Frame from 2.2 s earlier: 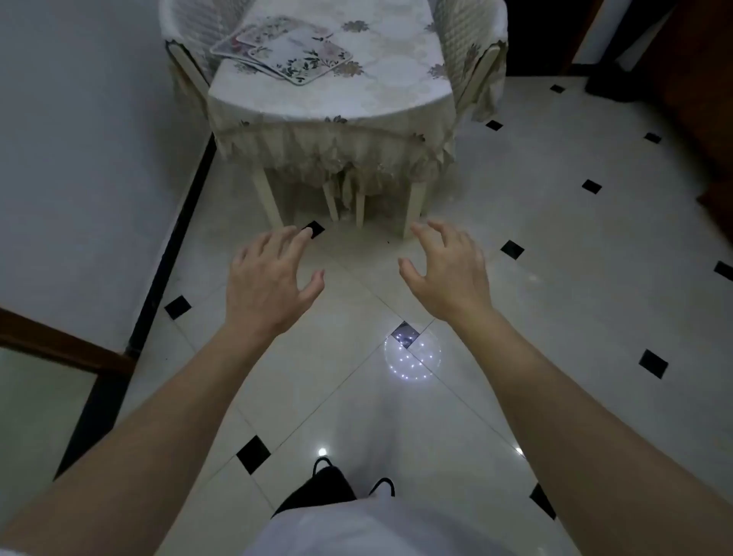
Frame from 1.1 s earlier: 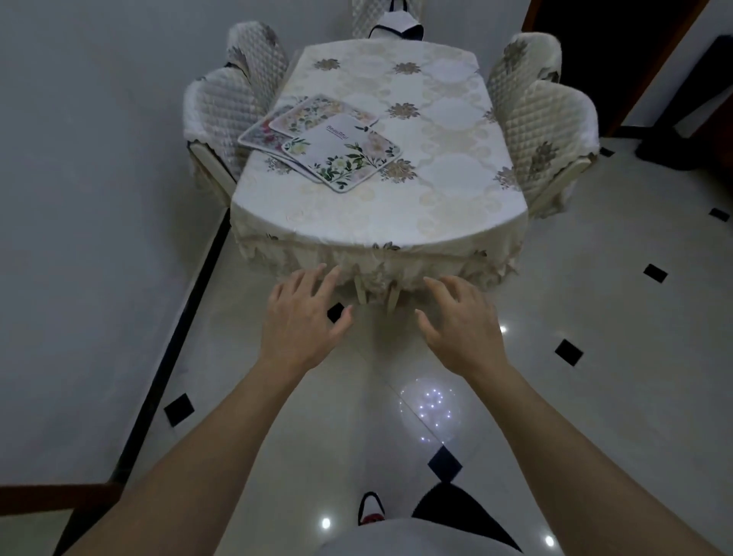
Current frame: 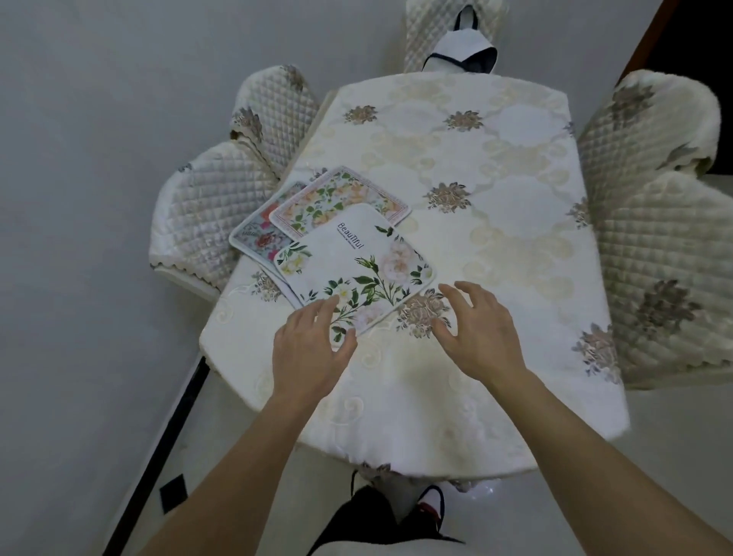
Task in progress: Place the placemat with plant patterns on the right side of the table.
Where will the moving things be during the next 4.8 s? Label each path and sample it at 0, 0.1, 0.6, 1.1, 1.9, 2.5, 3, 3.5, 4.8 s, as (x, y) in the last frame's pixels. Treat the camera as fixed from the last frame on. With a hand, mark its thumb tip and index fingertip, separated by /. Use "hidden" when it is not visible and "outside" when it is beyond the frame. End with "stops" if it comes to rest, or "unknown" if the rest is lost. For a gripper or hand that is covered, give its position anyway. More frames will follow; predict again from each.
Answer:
white placemat with green plants and 'Beautiful' text: (355, 269) (355, 269) (353, 273) (358, 284) (387, 285) (489, 285) (500, 285) (495, 294) (495, 300)
left hand: (349, 332)/(334, 303) (336, 316)/(320, 293) (302, 283)/(287, 286) (305, 283)/(297, 293) (331, 257)/(329, 259) (442, 244)/(440, 246) (461, 239)/(461, 244) (449, 251)/(444, 258) (472, 260)/(458, 233)
right hand: (437, 321)/(446, 291) (426, 305)/(435, 277) (391, 254)/(399, 235) (390, 243)/(401, 233) (431, 245)/(434, 253) (561, 262)/(559, 270) (576, 259)/(574, 269) (571, 272)/(573, 282) (531, 267)/(556, 245)

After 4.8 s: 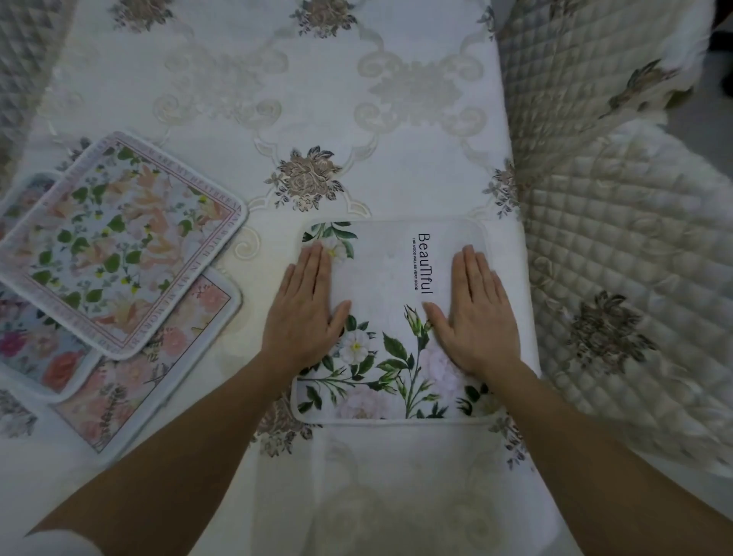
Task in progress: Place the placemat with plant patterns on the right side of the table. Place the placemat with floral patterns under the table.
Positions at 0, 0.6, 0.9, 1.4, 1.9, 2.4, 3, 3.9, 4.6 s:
pink-bordered placemat with peach flowers and green leaves: (118, 242) (118, 242) (118, 242) (118, 242) (124, 248) (156, 246) (150, 251) (319, 381) outside
left hand: (345, 301)/(321, 254) (347, 336)/(326, 287) (284, 377)/(254, 326) (108, 410)/(60, 383) (45, 314)/(19, 327) (45, 277)/(27, 301) (11, 285)/(14, 288) (158, 428)/(150, 404) outside/(524, 547)
right hand: (432, 301)/(466, 257) (433, 310)/(454, 258) (369, 345)/(382, 282) (192, 349)/(195, 287) (147, 229)/(156, 191) (151, 180)/(175, 154) (145, 182)/(163, 183) (411, 366)/(417, 363) outside

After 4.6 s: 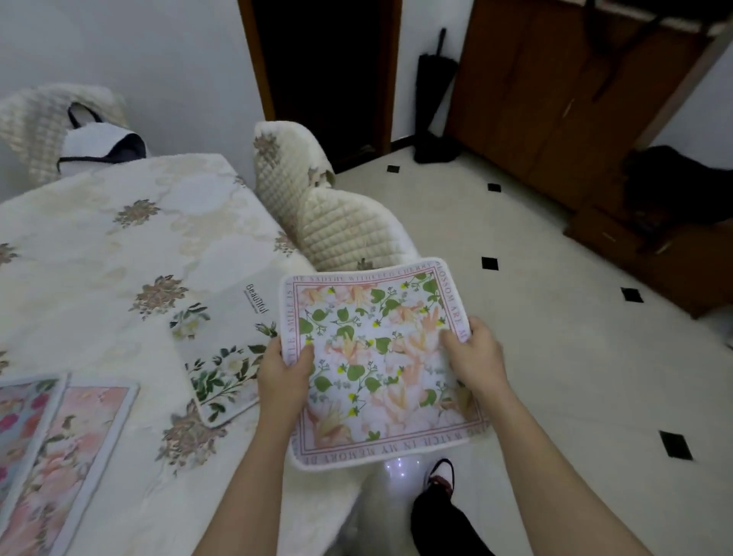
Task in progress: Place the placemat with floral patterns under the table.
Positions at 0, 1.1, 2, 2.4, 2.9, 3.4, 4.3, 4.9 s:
pink-bordered placemat with peach flowers and green leaves: (380, 362) (514, 217) (412, 135) (357, 104) (285, 109) (219, 149) (194, 218) (195, 222)
left hand: (307, 349)/(305, 342) (477, 194)/(477, 190) (383, 118)/(381, 118) (332, 89)/(331, 88) (267, 106)/(268, 107) (207, 154)/(206, 154) (193, 227)/(193, 231) (192, 232)/(195, 240)
right hand: (445, 331)/(448, 327) (562, 199)/(563, 198) (438, 114)/(440, 114) (373, 86)/(375, 86) (284, 82)/(282, 82) (201, 117)/(200, 115) (175, 191)/(170, 191) (178, 192)/(163, 193)

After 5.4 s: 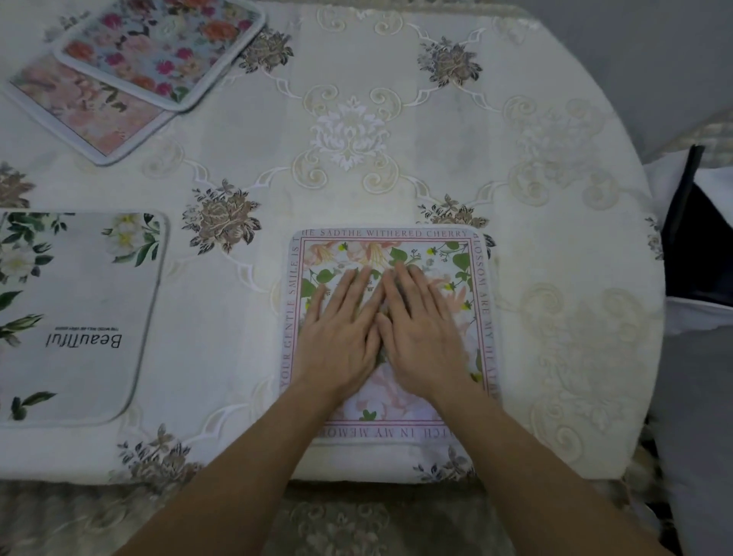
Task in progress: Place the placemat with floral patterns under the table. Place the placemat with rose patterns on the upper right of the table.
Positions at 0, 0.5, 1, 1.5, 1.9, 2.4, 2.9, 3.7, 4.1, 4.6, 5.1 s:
left hand: (378, 321)/(379, 280) (341, 322)/(314, 272) (310, 362)/(283, 301) (145, 470)/(121, 392) outside outside outside outside outside outside outside/(74, 2)
right hand: (381, 314)/(392, 275) (441, 328)/(471, 278) (438, 343)/(471, 285) (349, 413)/(382, 330) (168, 470)/(210, 363) outside outside outside outside outside (119, 42)/(160, 47)

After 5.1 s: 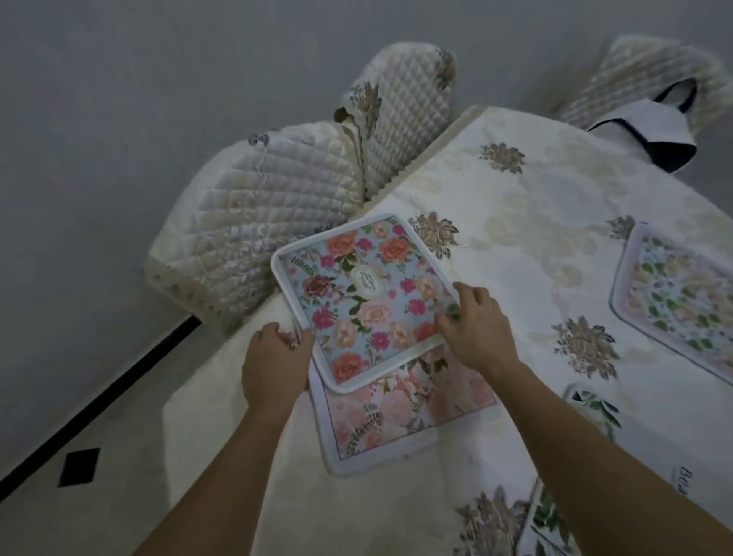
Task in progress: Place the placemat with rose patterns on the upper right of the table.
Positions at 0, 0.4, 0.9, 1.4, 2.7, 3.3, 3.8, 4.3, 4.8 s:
blue placemat with roses: (369, 298) (368, 304) (376, 307) (450, 371) outside outside outside outside outside
left hand: (306, 328)/(286, 336) (314, 300)/(291, 301) (328, 294)/(311, 286) (400, 343)/(385, 315) unknown
right hand: (437, 314)/(456, 289) (422, 273)/(440, 268) (424, 268)/(436, 273) (546, 360)/(552, 361) unknown

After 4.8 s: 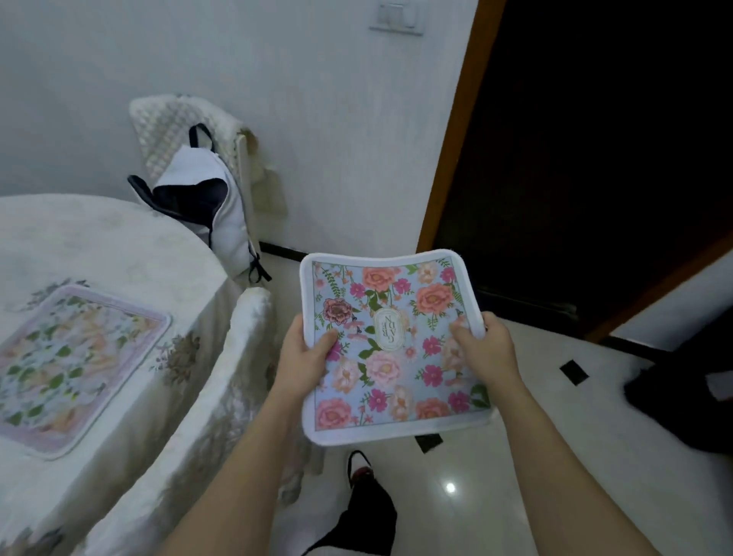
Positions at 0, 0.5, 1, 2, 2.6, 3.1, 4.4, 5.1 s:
blue placemat with roses: (393, 346) (311, 226) (235, 173) (47, 205) outside outside stops
left hand: (336, 331)/(327, 321) (266, 223)/(256, 219) (197, 185)/(190, 191) (1, 235)/outside outside outside outside outside
right hand: (454, 326)/(459, 328) (351, 208)/(355, 210) (256, 157)/(257, 155) (67, 181)/(74, 180) outside outside outside outside

